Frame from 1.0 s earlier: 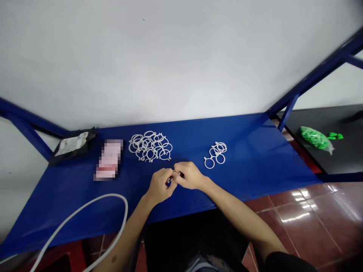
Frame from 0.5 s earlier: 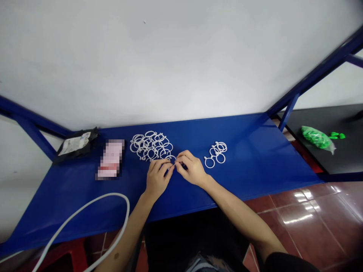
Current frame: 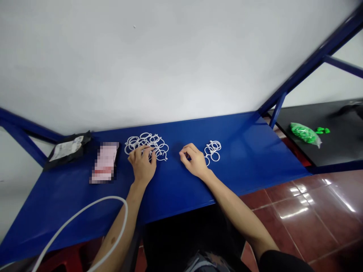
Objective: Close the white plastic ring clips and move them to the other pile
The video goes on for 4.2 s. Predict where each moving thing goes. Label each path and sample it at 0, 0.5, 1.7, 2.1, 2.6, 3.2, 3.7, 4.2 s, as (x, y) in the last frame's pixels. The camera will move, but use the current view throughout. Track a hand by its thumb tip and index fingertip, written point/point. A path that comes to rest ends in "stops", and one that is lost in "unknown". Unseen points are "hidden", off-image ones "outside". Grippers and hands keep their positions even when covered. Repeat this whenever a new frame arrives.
white plastic ring clip: (205, 160) (202, 162) hidden (170, 173) (144, 156) (147, 155) hidden hidden
white plastic ring clip: (216, 156) (216, 156) (216, 156) (216, 156) (216, 156) (194, 160) (177, 162) (175, 164)
left hand: (154, 152)/(154, 149) (166, 160)/(169, 159) (178, 167)/(177, 172) (180, 170)/(178, 179) (153, 153)/(153, 151) (150, 152)/(150, 148) (175, 164)/(177, 162) (171, 162)/(172, 165)
right hand: (181, 153)/(180, 155) (196, 162)/(199, 162) (173, 164)/(181, 172) (174, 163)/(178, 178) (191, 146)/(191, 148) (193, 152)/(187, 150) (180, 162)/(182, 155) (178, 165)/(176, 166)

